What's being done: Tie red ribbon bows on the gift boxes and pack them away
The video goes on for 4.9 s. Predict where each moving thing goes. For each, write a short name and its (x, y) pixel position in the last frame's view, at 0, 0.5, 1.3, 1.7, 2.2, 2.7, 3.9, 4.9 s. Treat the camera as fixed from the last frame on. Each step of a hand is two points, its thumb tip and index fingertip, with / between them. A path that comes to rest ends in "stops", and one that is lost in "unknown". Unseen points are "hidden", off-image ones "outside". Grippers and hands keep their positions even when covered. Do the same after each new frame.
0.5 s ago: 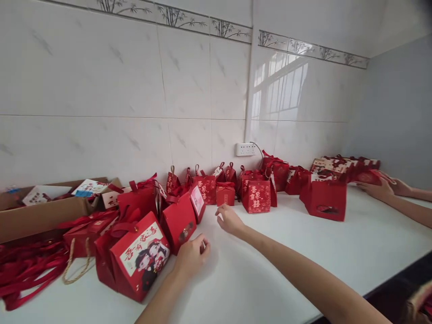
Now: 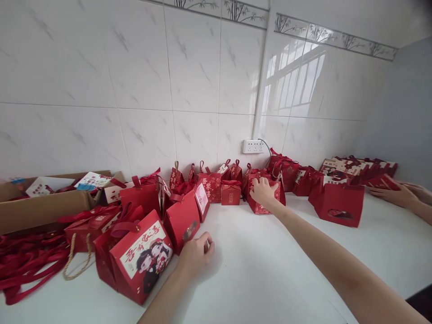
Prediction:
red gift bag with gold characters and floral print: (262, 198) (280, 200) (288, 199) stops
square printed gift box with ribbon bow: hidden hidden hidden hidden (265, 155) (219, 256) (227, 293) (239, 254)
left hand: (210, 244)/(211, 249) (210, 245)/(209, 251) (208, 242)/(207, 248) (209, 243)/(208, 249) (209, 241)/(208, 246) (192, 225)/(197, 225) (215, 250)/(219, 248) (230, 281)/(223, 296)
right hand: (254, 190)/(251, 181) (277, 193)/(274, 187) (262, 175)/(264, 175) unknown

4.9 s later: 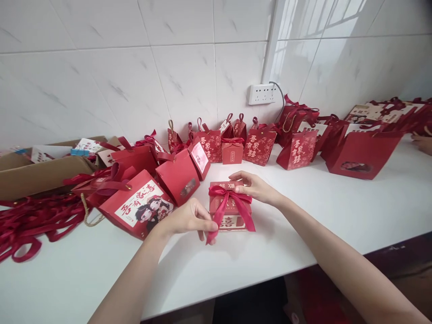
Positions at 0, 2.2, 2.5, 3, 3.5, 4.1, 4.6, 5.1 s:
plain red gift box with ribbon and gold rope handles: hidden (142, 290) (220, 270) (221, 270) (229, 300) (230, 293) (229, 293) (230, 290)
left hand: (221, 229)/(214, 240) (163, 310)/outside outside/(200, 310) (179, 245)/(181, 234) (197, 264)/(191, 292) (196, 268)/(194, 289) (197, 259)/(198, 273) (196, 263)/(200, 279)

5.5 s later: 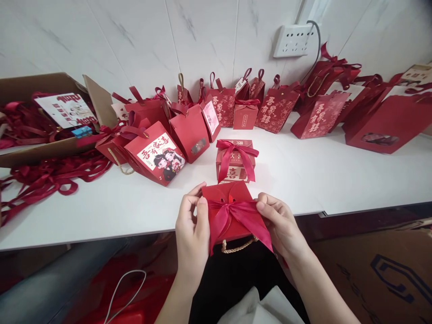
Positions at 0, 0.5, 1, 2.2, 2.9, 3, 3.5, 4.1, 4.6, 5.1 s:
plain red gift box with ribbon and gold rope handles: (230, 213) (231, 214) (231, 216) (232, 216) (230, 214) (231, 214) (233, 214) (239, 215) (239, 216) (242, 227)
left hand: (203, 197)/(207, 208) (204, 198)/(208, 207) (192, 206)/(192, 194) (211, 199)/(205, 204) (201, 193)/(208, 202) (203, 193)/(209, 204) (235, 200)/(237, 203) (238, 203)/(237, 204) (239, 203)/(239, 200) (236, 204)/(243, 195)
right hand: (256, 200)/(268, 216) (255, 197)/(267, 214) (277, 247)/(255, 188) (254, 194)/(264, 214) (257, 217)/(273, 233) (262, 219)/(276, 233) (258, 213)/(268, 234) (251, 248)/(267, 279) (254, 266)/(277, 298) (231, 275)/(223, 278)

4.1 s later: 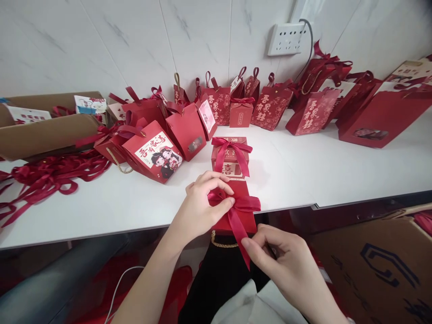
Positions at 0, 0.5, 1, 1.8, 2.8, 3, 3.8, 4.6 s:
plain red gift box with ribbon and gold rope handles: (234, 209) (234, 209) (237, 219) (240, 211) (239, 206) stops
left hand: (232, 197)/(232, 197) (233, 197)/(233, 194) (230, 198)/(236, 189) (238, 192)/(230, 189) (236, 189)/(225, 181) (218, 181)/(209, 185) (213, 186)/(211, 203) (213, 186)/(211, 202)
right hand: (243, 238)/(258, 265) (246, 254)/(268, 282) (224, 262)/(218, 266) (221, 244)/(231, 273) (258, 215)/(270, 247) (236, 162)/(260, 180) (254, 190)/(265, 203) (265, 198)/(267, 205)

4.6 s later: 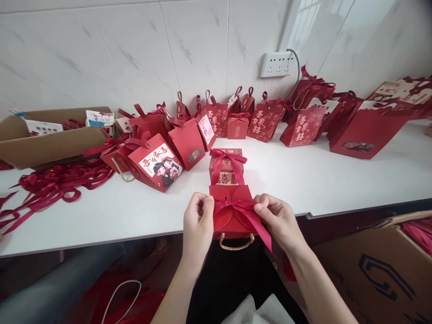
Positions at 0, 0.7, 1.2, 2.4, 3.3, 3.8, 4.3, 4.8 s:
plain red gift box with ribbon and gold rope handles: (232, 212) (233, 206) (233, 204) (234, 204) (252, 210) (251, 198) stops
left hand: (210, 194)/(208, 209) (213, 227)/(212, 226) (215, 233)/(217, 241) (234, 208)/(221, 193) (177, 162)/(174, 173) (189, 191)/(183, 193) (235, 186)/(227, 193) (231, 185)/(221, 190)
right hand: (258, 205)/(261, 213) (240, 227)/(252, 177) (252, 234)/(257, 182) (262, 204)/(268, 224) (372, 129)/(381, 158) (346, 194)/(331, 198) (268, 198)/(279, 203) (273, 192)/(281, 200)

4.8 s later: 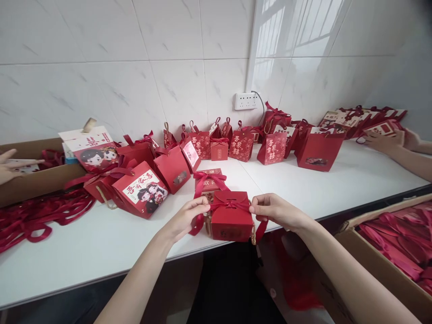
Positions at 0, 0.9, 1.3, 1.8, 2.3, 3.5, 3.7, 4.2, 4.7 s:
plain red gift box with ribbon and gold rope handles: (231, 216) (231, 224) stops
left hand: (213, 206)/(205, 212) (213, 209)/(213, 207) (214, 206)/(214, 215) (228, 190)/(224, 197) (224, 199)/(226, 200) (225, 202)/(227, 216) (224, 202)/(226, 217) (215, 212)/(214, 217) (215, 216)/(211, 226)
right hand: (247, 209)/(257, 215) (229, 201)/(227, 208) (228, 201)/(224, 199) (229, 203)/(223, 207) (229, 200)/(227, 204) (233, 209)/(233, 211) (233, 210)/(232, 213) (254, 208)/(246, 215) (253, 213)/(253, 222)

